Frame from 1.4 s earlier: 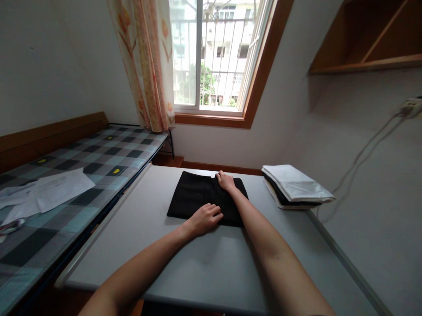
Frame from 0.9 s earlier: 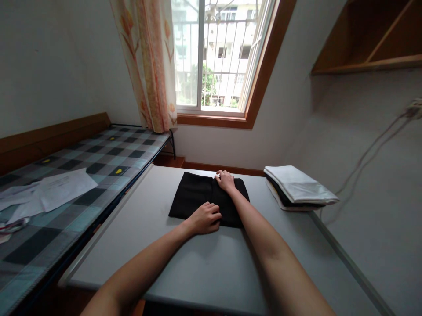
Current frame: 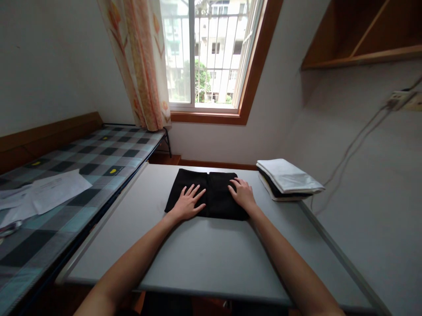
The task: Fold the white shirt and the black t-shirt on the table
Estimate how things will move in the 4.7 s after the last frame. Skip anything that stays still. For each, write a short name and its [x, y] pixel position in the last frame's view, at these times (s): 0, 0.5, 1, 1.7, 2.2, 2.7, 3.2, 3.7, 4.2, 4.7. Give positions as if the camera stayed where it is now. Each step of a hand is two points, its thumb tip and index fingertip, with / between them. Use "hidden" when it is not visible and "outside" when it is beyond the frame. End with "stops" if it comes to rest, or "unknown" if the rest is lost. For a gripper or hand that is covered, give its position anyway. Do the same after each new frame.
right hand: [230, 186]/[230, 181] [238, 190]/[240, 194] [245, 190]/[248, 190] [219, 189]/[219, 184] [217, 197]/[215, 185] unknown

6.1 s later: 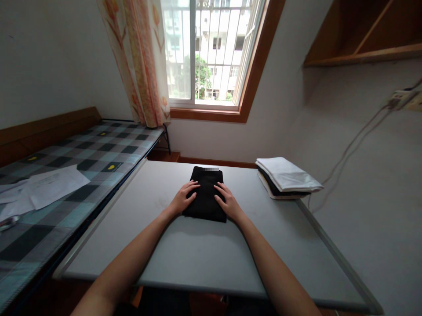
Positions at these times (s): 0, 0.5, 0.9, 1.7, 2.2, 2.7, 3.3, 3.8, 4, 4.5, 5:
black t-shirt: [206, 194] [206, 194] [206, 193] [206, 193] [206, 194] [206, 194] [206, 193] [206, 193] [206, 193] [201, 182] [208, 181]

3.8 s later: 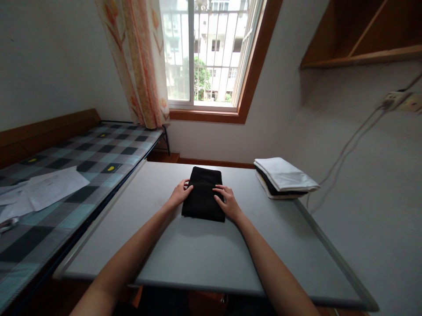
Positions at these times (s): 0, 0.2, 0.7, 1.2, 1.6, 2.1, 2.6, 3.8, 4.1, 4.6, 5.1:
black t-shirt: [204, 193] [205, 193] [200, 182] [206, 181] stops
left hand: [193, 186]/[191, 181] [194, 184]/[190, 179] [199, 171]/[198, 155] [207, 198]/[215, 193] [185, 182]/[186, 179] [184, 183]/[182, 182] stops
right hand: [216, 196]/[212, 190] [220, 193]/[216, 189] [228, 189]/[223, 186] [236, 188]/[233, 182] [230, 187]/[229, 184] [230, 190]/[228, 186] [230, 192]/[228, 190] stops

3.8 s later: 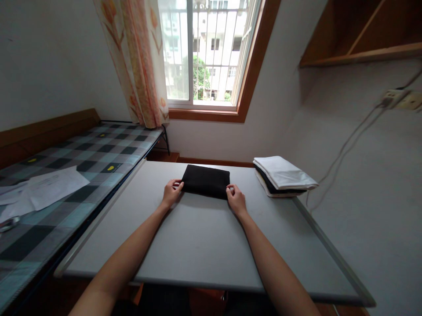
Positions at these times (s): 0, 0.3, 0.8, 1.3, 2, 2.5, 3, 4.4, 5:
left hand: [184, 183]/[182, 182] [183, 182]/[182, 183] [182, 183]/[181, 184] [181, 183]/[180, 183] [193, 193]/[194, 180] stops

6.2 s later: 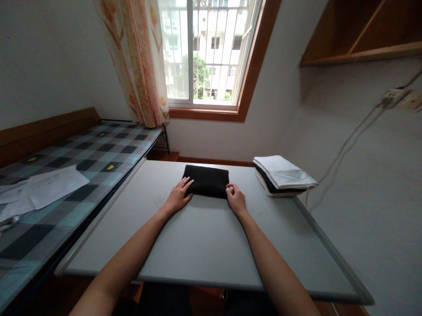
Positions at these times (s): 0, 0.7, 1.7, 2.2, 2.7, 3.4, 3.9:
black t-shirt: [205, 181] [205, 181] [206, 180] [206, 181] [206, 180] [249, 161] hidden
left hand: [192, 194]/[194, 181] [191, 194]/[194, 181] [191, 194]/[195, 181] [192, 194]/[195, 181] [192, 188]/[196, 182] [188, 185]/[190, 183] [188, 189]/[190, 190]
right hand: [227, 188]/[226, 188] [228, 188]/[226, 188] [193, 177]/[196, 169] [211, 177]/[216, 170] [203, 193]/[202, 180] [252, 149]/[251, 146] unknown

